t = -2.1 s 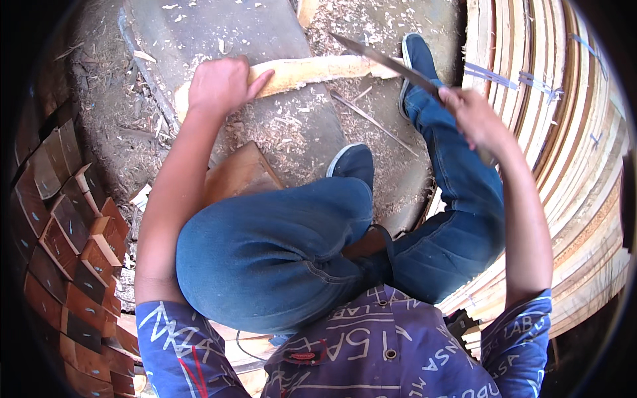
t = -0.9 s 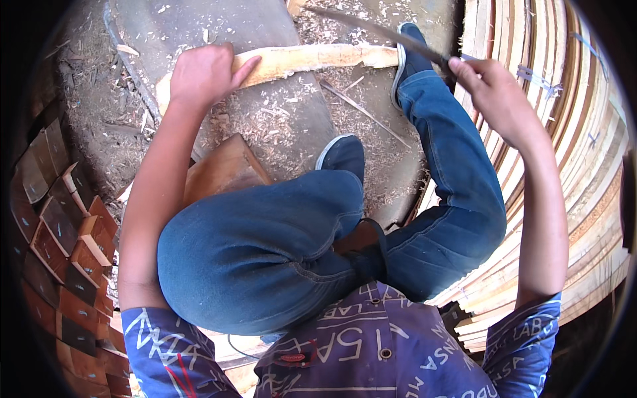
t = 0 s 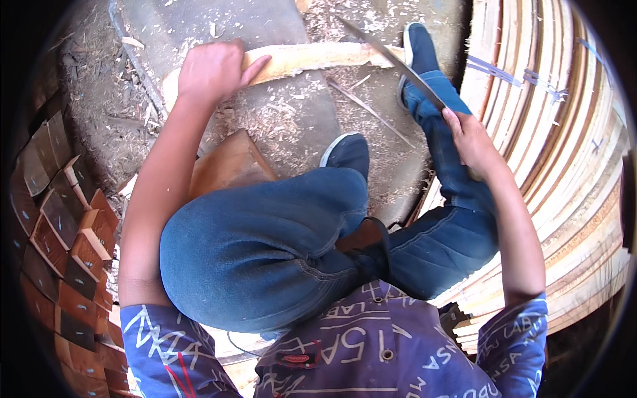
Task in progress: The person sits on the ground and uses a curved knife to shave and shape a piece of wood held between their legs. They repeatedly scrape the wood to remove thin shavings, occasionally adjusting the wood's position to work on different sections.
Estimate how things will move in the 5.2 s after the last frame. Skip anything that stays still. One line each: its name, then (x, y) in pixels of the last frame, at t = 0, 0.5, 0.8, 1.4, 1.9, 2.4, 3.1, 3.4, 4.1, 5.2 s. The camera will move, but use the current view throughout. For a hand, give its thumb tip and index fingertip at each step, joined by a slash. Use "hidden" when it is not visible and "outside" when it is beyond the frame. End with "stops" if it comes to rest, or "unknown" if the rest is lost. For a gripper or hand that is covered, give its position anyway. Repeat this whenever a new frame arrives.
long knife with wooden handle: (418, 82) (530, 31) (420, 93) (444, 76) (395, 84) (397, 100) (396, 96) (409, 107) (432, 256) (443, 249)
long pale carved piece of wood: (287, 59) (285, 64) (282, 64) (286, 65) (288, 64) (288, 64) (284, 63) (306, 61) (313, 49) (313, 49)
left hand: (266, 58)/(225, 69) (263, 59)/(223, 66) (266, 61)/(226, 70) (260, 56)/(219, 65) (264, 55)/(223, 67) (268, 56)/(228, 70) (262, 56)/(223, 73) (266, 66)/(230, 62) (328, 221)/(316, 184) (268, 248)/(250, 239)
right hand: (447, 107)/(450, 126) (549, 65)/(508, 55) (440, 127)/(417, 143) (456, 104)/(432, 123) (397, 137)/(398, 142) (408, 142)/(417, 140) (406, 139)/(414, 137) (404, 179)/(402, 184) (402, 297)/(413, 285) (414, 285)/(417, 278)

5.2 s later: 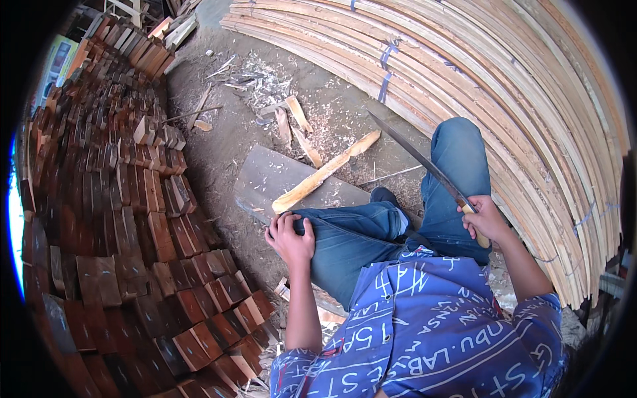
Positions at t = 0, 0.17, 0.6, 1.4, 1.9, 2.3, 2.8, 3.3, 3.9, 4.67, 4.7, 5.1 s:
long knife with wooden handle: (438, 175) (434, 167) (429, 172) (449, 178) (448, 181) (445, 178) (441, 181) (445, 177) (446, 173) (445, 164) (444, 162) (438, 162)
long pale carved piece of wood: (325, 172) (325, 172) (325, 172) (331, 176) (333, 178) (335, 180) (335, 180) (332, 193) (336, 177) (329, 167) (329, 167) (327, 175)
left hand: (306, 221)/(297, 218) (309, 219)/(299, 218) (312, 219)/(299, 217) (294, 199)/(289, 193) (296, 205)/(294, 203) (310, 220)/(302, 218) (316, 204)/(310, 202) (317, 218)/(311, 224) (315, 194)/(310, 188) (318, 180)/(306, 162) (318, 185)/(305, 168) (318, 188)/(308, 180)
right hand: (464, 219)/(460, 213) (466, 212)/(463, 208) (466, 211)/(465, 212) (484, 225)/(482, 222) (484, 223)/(481, 222) (484, 222)/(480, 220) (482, 225)/(479, 224) (482, 220)/(479, 219) (484, 218)/(481, 218) (476, 205)/(475, 208) (477, 204)/(475, 207) (466, 196)/(467, 202)

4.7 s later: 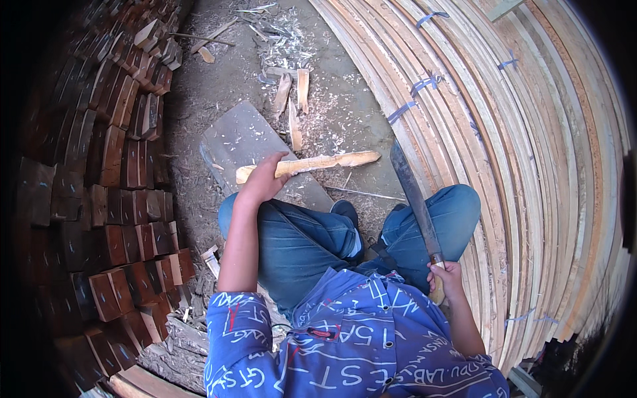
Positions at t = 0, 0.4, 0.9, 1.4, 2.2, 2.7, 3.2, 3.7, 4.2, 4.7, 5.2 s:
long knife with wooden handle: (420, 214) (416, 212) (377, 212) (333, 161) (341, 170) (341, 168) (347, 171) (334, 167) (341, 167) (344, 166) (338, 165)
long pale carved piece of wood: (309, 164) (301, 168) (296, 165) (297, 165) (297, 167) (298, 167) (296, 165) (294, 161) (295, 164) stops
left hand: (289, 176)/(285, 152) (286, 177)/(279, 163) (282, 180)/(281, 171) (282, 183)/(282, 165) (282, 188)/(276, 175) (286, 190)/(278, 177) (284, 188)/(277, 173) (282, 164)/(278, 142) (280, 173)/(270, 158) (282, 175)/(270, 164) (284, 175)/(270, 164)
right hand: (432, 266)/(428, 268) (426, 256)/(424, 260) (385, 248)/(384, 254) (344, 187)/(355, 185) (347, 181)/(356, 195) (352, 187)/(360, 201) (354, 185)/(364, 200) (344, 184)/(350, 200) (355, 184)/(366, 194) (355, 181)/(364, 194) (354, 182)/(362, 198)

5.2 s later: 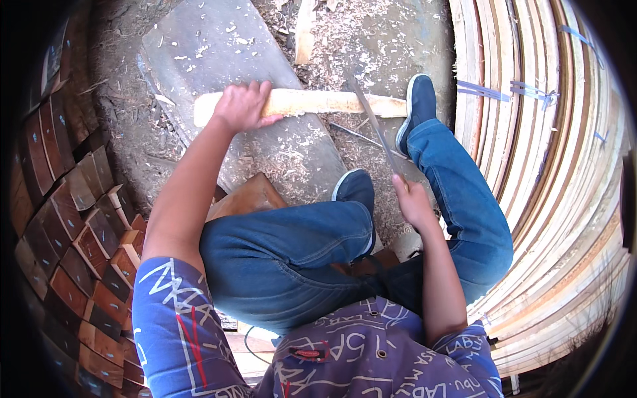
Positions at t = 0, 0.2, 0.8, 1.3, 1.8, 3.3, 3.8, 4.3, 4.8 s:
long knife with wooden handle: (377, 129) (369, 117) (347, 103) (357, 100) (342, 110) (369, 104) (393, 138) (384, 120) (393, 78)
right hand: (396, 174)/(396, 193) (386, 168)/(386, 184) (377, 170)/(376, 183) (375, 153)/(372, 167) (365, 163)/(366, 163) (381, 166)/(388, 151) (400, 181)/(404, 169) (411, 176)/(420, 166) (418, 150)/(425, 130)

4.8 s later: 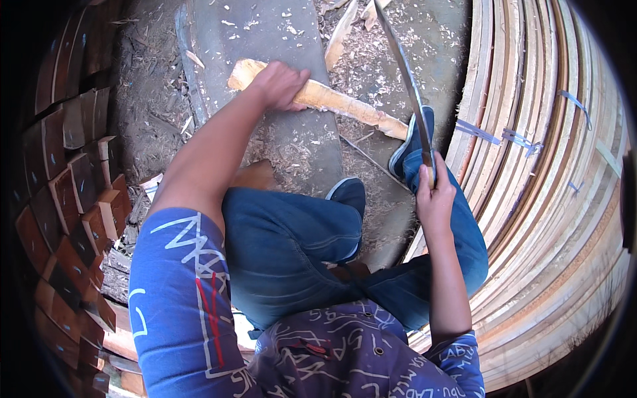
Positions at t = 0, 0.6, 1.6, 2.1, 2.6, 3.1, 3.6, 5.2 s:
long knife with wooden handle: (416, 104) (403, 120) (425, 149) (435, 144) (442, 146) (451, 142) (457, 145) (455, 130)
right hand: (423, 168)/(431, 153) (418, 172)/(422, 163) (436, 177)/(420, 178) (441, 173)/(423, 174) (446, 170)/(427, 174) (453, 168)/(433, 170) (460, 168)/(441, 172) (447, 157)/(450, 151)

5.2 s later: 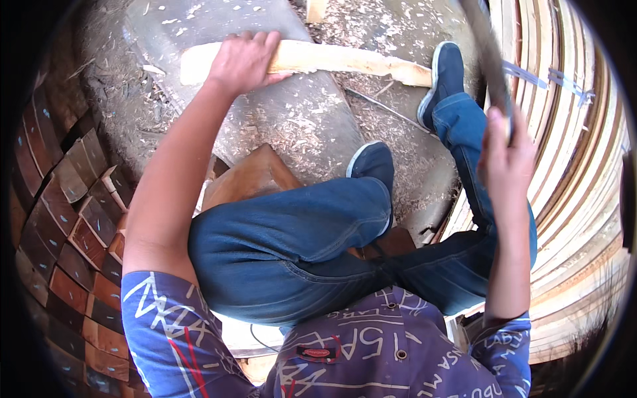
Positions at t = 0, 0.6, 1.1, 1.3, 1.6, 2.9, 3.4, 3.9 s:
long knife with wooden handle: (495, 75) (437, 99) (433, 89) (436, 86) (457, 92) (482, 84) (464, 100) (434, 100)
right hand: (489, 114)/(492, 105) (472, 147)/(478, 141) (467, 131)/(475, 131) (475, 115)/(482, 126) (485, 121)/(472, 136) (496, 108)/(475, 117) (477, 129)/(480, 128) (458, 144)/(466, 141)

